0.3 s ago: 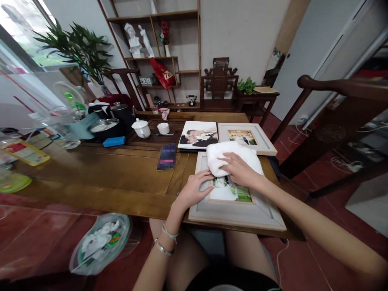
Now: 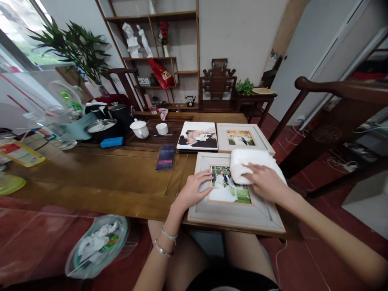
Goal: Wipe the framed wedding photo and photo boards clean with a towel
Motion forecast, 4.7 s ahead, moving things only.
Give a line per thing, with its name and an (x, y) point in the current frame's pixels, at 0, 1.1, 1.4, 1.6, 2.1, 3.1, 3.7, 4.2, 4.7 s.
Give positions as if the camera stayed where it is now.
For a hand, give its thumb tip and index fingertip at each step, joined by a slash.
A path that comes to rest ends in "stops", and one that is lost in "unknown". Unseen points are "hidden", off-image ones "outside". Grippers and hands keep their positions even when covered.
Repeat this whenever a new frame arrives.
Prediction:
white towel: (256, 167) (244, 208) (241, 167) (238, 162) (247, 214) (250, 210) (244, 183) (249, 165) (224, 158)
left hand: (213, 188)/(217, 179) (211, 188)/(217, 178) (213, 188)/(216, 176) (213, 188)/(216, 176) (211, 188)/(216, 177) (210, 185)/(214, 174) (207, 181)/(214, 173) stops
right hand: (259, 183)/(241, 176) (247, 231)/(223, 219) (249, 180)/(232, 178) (243, 175)/(226, 171) (265, 236)/(232, 230) (263, 235)/(234, 228) (237, 196)/(225, 188) (252, 181)/(235, 173) (226, 170)/(210, 166)

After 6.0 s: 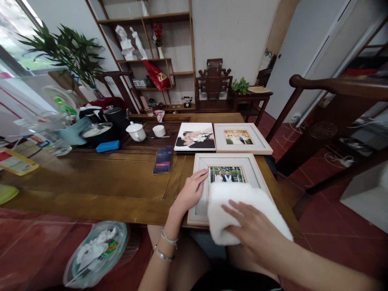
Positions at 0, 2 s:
white towel: (245, 212) (251, 206)
framed green garden wedding photo: (229, 186) (140, 149)
left hand: (204, 182)/(212, 174) (96, 176)/(90, 167)
right hand: (241, 239)/(223, 230) (253, 221)/(251, 220)

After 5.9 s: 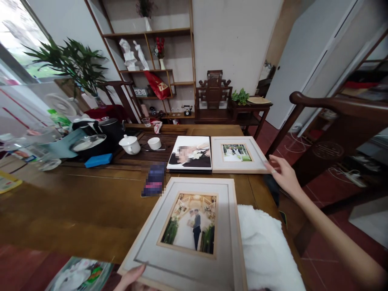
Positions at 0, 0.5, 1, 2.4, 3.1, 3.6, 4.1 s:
white towel: (267, 249) (263, 243) (317, 219) (253, 210) (251, 201) (249, 209) (240, 184)
framed golden arch wedding photo: hidden (188, 216) (198, 217) (216, 220) stops
right hand: (266, 168)/(267, 161) outside/(236, 283) (322, 254)/(316, 240) (261, 242)/(241, 233) (256, 227)/(241, 218) (243, 238)/(225, 229) (239, 207)/(224, 196)

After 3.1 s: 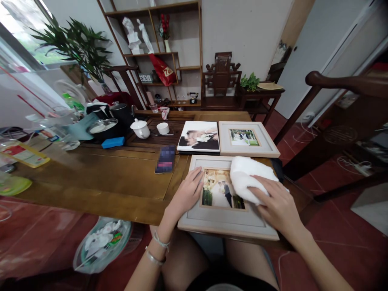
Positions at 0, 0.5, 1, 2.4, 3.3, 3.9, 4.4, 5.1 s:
white towel: (256, 179) (253, 186) (246, 165) (240, 193) (250, 170) (249, 197) (248, 195) (241, 166)
right hand: (261, 196)/(247, 189) (248, 206)/(231, 199) (245, 182)/(231, 173) (231, 214)/(219, 202) (259, 190)/(241, 182) (247, 219)/(229, 212) (245, 216)/(225, 205) (242, 181)/(225, 174)

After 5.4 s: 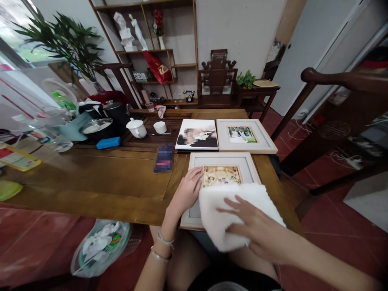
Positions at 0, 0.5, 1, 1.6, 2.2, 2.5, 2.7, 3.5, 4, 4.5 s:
white towel: (238, 213) (238, 155) (241, 225) (239, 171) (243, 165) (232, 188) (227, 207) (223, 156) (241, 161) (211, 158)
right hand: (249, 233)/(222, 230) (244, 169)/(228, 165) (247, 246)/(221, 240) (234, 187)/(219, 179) (241, 182)/(225, 175) (217, 202)/(210, 194) (202, 225)/(199, 215) (231, 172)/(213, 166) (242, 173)/(227, 172) (209, 168)/(198, 166)

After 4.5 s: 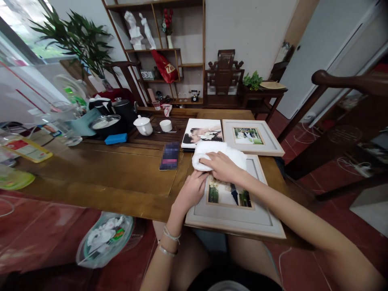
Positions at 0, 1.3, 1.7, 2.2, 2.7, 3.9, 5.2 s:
white towel: (218, 158) (247, 169) (247, 199) (247, 191) (250, 169) (250, 197) (251, 168)
right hand: (216, 167)/(204, 165) (247, 185)/(230, 176) (251, 221)/(231, 209) (242, 213)/(228, 202) (243, 185)/(232, 173) (242, 218)/(225, 205) (250, 183)/(234, 175)

